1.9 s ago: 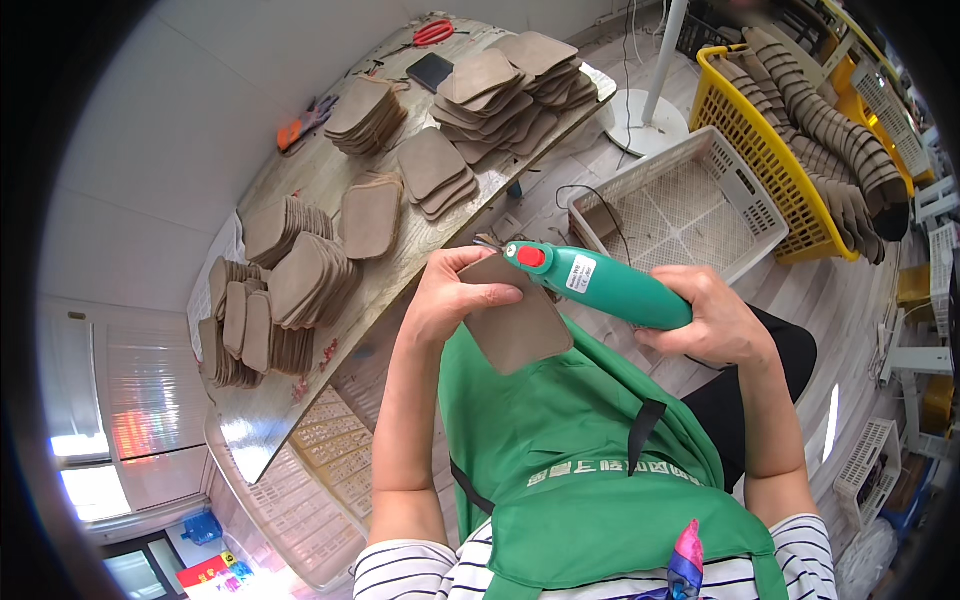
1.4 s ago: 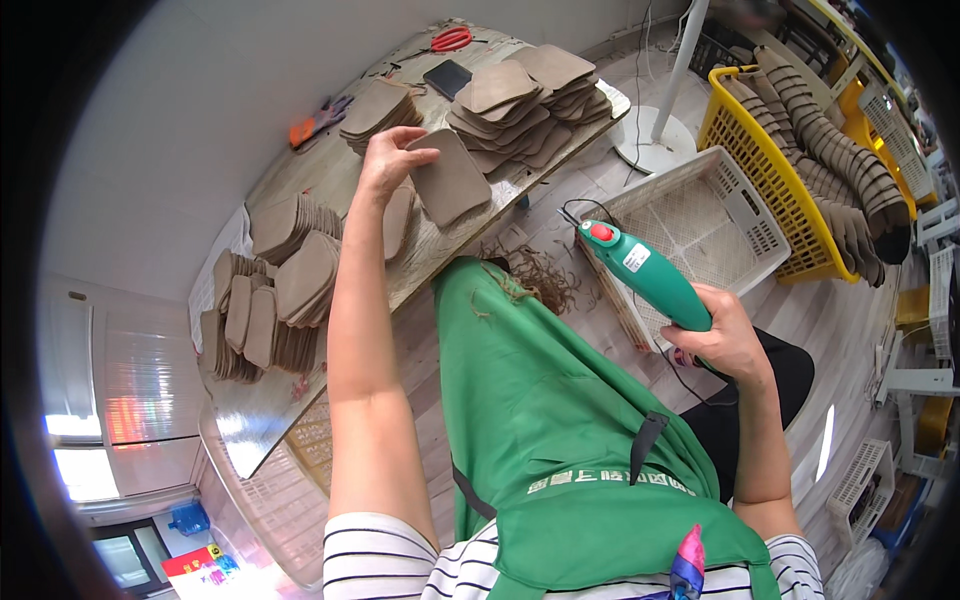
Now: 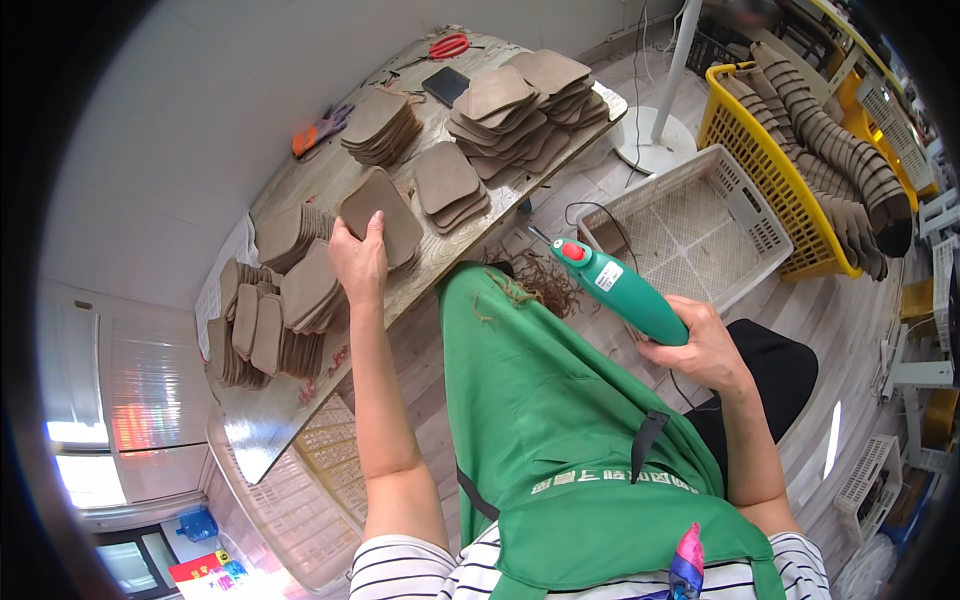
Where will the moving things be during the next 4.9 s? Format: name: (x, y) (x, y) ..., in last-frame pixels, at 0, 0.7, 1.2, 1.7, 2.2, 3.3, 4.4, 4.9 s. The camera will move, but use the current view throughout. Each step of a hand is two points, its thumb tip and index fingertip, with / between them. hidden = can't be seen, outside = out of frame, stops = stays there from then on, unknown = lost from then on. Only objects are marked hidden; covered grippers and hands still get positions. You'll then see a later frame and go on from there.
green electric scissors: (619, 289) (609, 290) (622, 274) (635, 279) (624, 273) (639, 299) (625, 297) (658, 257)
brown fabric pad: (381, 216) (481, 236) (506, 262) (491, 264) (516, 286) (487, 275) (525, 305) (509, 263)
left hand: (384, 215)/(370, 223) (467, 240)/(464, 220) (497, 261)/(501, 244) (476, 254)/(478, 243) (512, 283)/(502, 273) (473, 255)/(465, 243) (522, 285)/(518, 270) (501, 242)/(505, 233)
right hand: (642, 350)/(651, 329) (631, 355)/(637, 334) (645, 341)/(643, 316) (672, 342)/(674, 315) (660, 336)/(664, 310) (674, 352)/(677, 329) (668, 353)/(670, 325) (681, 326)/(687, 306)

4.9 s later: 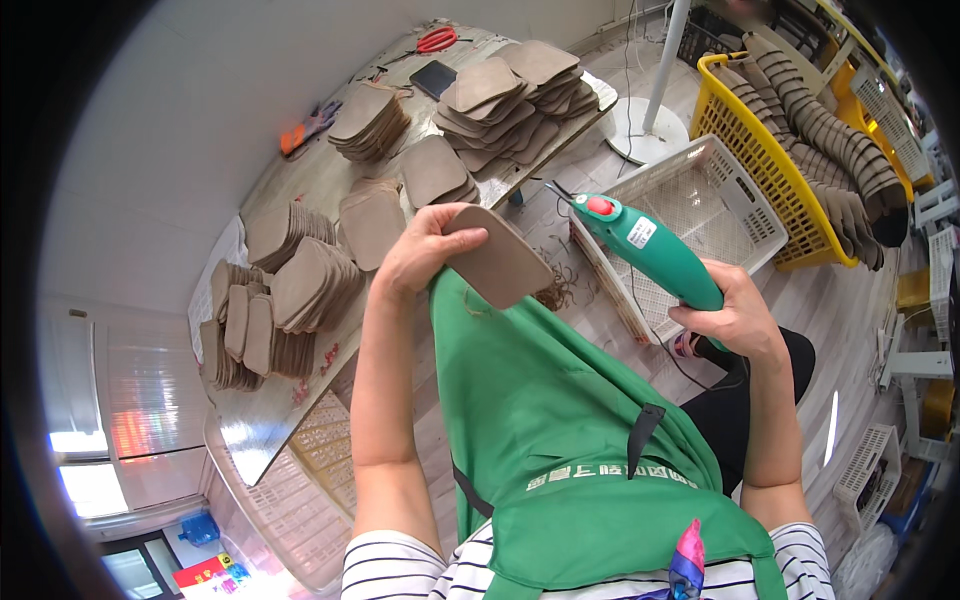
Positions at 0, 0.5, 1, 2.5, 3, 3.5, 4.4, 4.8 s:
green electric scissors: (650, 247) (627, 251) (612, 262) (595, 285) (593, 288) (609, 267) (611, 265) (629, 274)
brown fabric pad: (497, 256) (500, 214) (518, 257) (417, 169) stops
brown fabric pad: (372, 226) (372, 226) (372, 226) (396, 214) (462, 230) (498, 255) (525, 291) (475, 264)
left hand: (489, 235)/(493, 226) (481, 189)/(488, 179) (509, 230)/(515, 221) (383, 209)/(382, 200) (447, 229)/(445, 213) (492, 249)/(489, 230) (508, 297)/(514, 270) (456, 254)/(452, 242)
right hand: (674, 317)/(680, 297) (652, 321)/(659, 301) (644, 327)/(647, 300) (620, 348)/(628, 326) (616, 354)/(619, 329) (633, 336)/(634, 317) (649, 328)/(653, 304) (662, 339)/(667, 318)

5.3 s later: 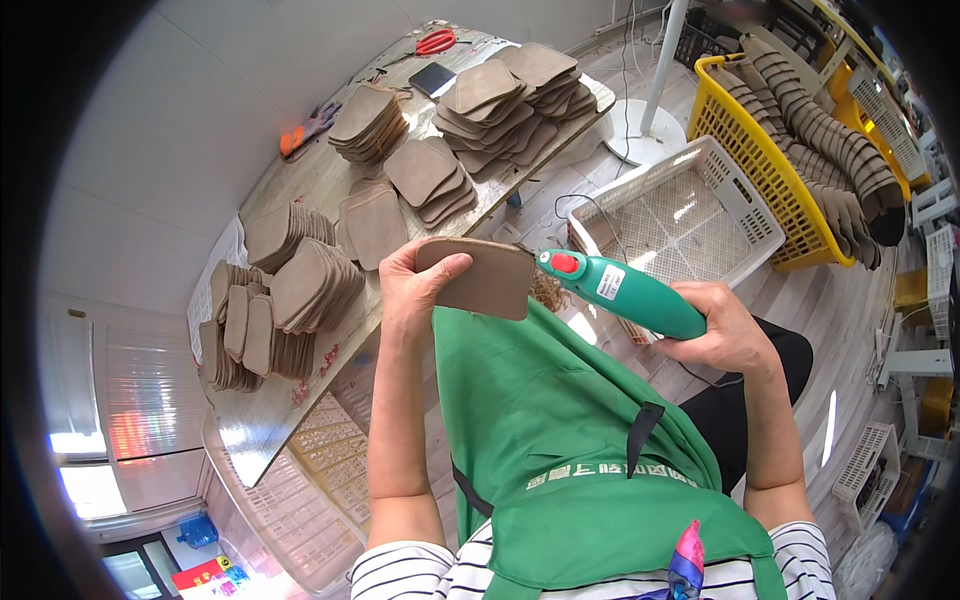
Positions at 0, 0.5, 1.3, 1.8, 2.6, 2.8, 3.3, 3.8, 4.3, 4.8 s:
green electric scissors: (622, 291) (610, 292) (634, 287) (629, 261) (607, 285) (589, 291) (597, 283) (615, 270) (615, 282) (641, 267)
brown fabric pad: (477, 277) (490, 286) (489, 271) (411, 160) stops
brown fabric pad: (377, 228) (377, 228) (377, 228) (377, 228) (388, 223) (425, 228) (483, 239) (492, 254) (508, 288) (478, 260)
left hand: (467, 256)/(458, 245) (488, 262)/(479, 250) (477, 262)/(469, 253) (402, 142)/(391, 124) (384, 221)/(372, 214) (406, 229)/(405, 215) (469, 241)/(471, 222) (489, 253)/(486, 234) (508, 284)/(512, 261) (469, 258)/(462, 253)
right hand: (662, 347)/(665, 322) (656, 346)/(659, 320) (676, 338)/(678, 313) (661, 325)/(664, 303) (633, 348)/(638, 322) (616, 353)/(621, 329) (620, 349)/(623, 324) (642, 339)/(643, 314) (660, 338)/(657, 309) (669, 333)/(671, 310)

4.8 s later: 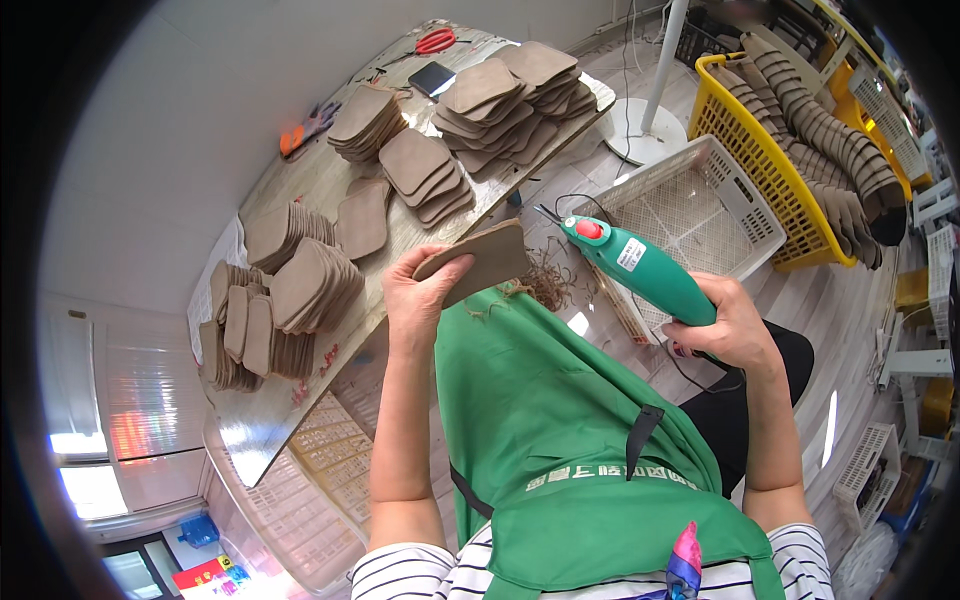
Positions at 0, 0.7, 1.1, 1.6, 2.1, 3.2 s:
green electric scissors: (641, 267) (628, 288) (616, 294) (610, 273) (621, 273) (586, 290)
brown fabric pad: (477, 261) (478, 275) (485, 284) (521, 293) (408, 153) (408, 153)
brown fabric pad: (362, 220) (362, 220) (362, 220) (362, 220) (362, 220) (442, 228)
left hand: (468, 258)/(461, 254) (461, 260)/(451, 247) (471, 259)/(461, 245) (507, 272)/(512, 244) (373, 183)/(351, 176) (432, 231)/(438, 218)
right hand: (669, 334)/(671, 310) (668, 342)/(669, 318) (660, 347)/(668, 322) (657, 330)/(660, 307) (649, 333)/(654, 314) (613, 353)/(618, 327)

